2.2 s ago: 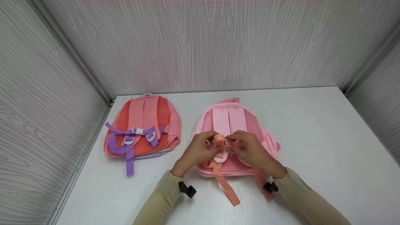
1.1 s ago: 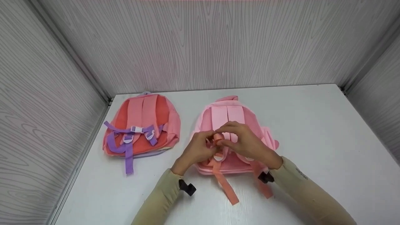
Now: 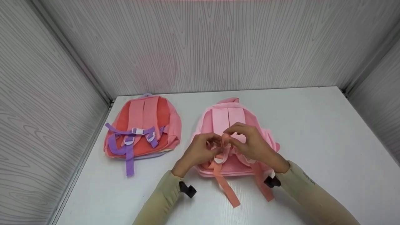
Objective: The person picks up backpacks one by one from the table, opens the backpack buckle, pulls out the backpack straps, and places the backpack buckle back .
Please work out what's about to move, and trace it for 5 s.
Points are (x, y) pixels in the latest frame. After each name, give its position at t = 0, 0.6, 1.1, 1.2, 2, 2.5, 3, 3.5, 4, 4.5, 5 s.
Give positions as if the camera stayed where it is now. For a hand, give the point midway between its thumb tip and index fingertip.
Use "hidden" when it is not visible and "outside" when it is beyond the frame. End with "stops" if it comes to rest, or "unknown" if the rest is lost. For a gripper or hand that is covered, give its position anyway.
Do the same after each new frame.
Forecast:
right hand: (221, 135) (223, 135) (225, 136) (226, 136) (230, 134) (230, 134) (230, 134) (232, 133) (233, 131) (240, 128) (250, 129)

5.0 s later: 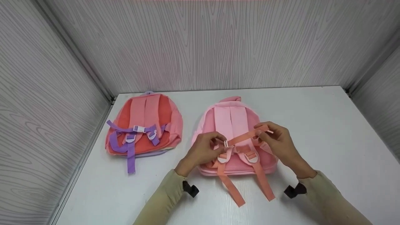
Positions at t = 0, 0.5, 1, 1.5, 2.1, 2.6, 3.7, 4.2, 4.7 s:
left hand: (224, 142) (225, 142) (229, 141) (239, 141) (248, 140) (254, 139) (265, 141) (263, 142) (256, 139)
right hand: (253, 128) (262, 128) (268, 129) (267, 132) (269, 132) (270, 134) (271, 138) (270, 139) (272, 137)

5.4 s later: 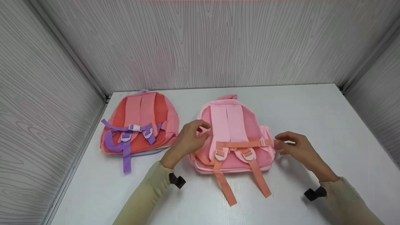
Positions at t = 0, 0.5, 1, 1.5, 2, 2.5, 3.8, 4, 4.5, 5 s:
light pink backpack with orange straps: (230, 136) (230, 136) (230, 135) (232, 135) (241, 134) (253, 131) (287, 120) (292, 118) (302, 114) (307, 113)
left hand: (208, 128) (187, 138) (190, 149) (195, 148) (204, 148) (216, 144) (255, 135) (261, 133) (271, 128) (277, 127)
right hand: (273, 137) (270, 143) (267, 145) (268, 147) (277, 146) (288, 144) (325, 138) (330, 136) (342, 134) (349, 134)

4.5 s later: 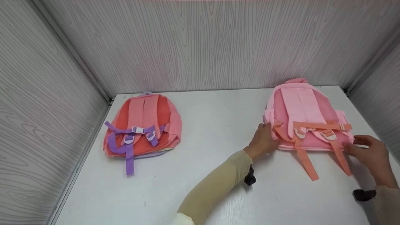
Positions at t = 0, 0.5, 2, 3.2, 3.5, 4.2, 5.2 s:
left hand: (274, 131) (280, 129) (239, 119) (143, 117) (117, 119) (103, 131) (112, 135)
right hand: (347, 137) (354, 137) (310, 119) (213, 123) (197, 122) (174, 126) (175, 130)

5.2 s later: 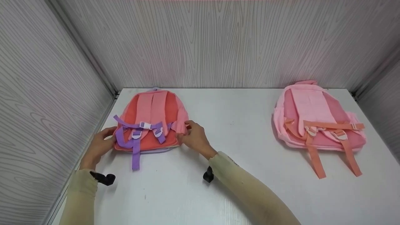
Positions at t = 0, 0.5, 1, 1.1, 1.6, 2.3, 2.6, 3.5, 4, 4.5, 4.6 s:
coral backpack with purple straps: (151, 121) (159, 122) (168, 123) (171, 123) (182, 124) (199, 125) (207, 126) (227, 132) (234, 134) stops
left hand: (116, 128) (126, 129) (134, 131) (136, 131) (148, 132) (165, 133) (173, 133) (193, 138) (198, 141) (193, 136) (193, 132)
right hand: (178, 126) (186, 129) (195, 130) (197, 131) (210, 133) (229, 136) (237, 137) (260, 145) (266, 148) (269, 141) (268, 138)

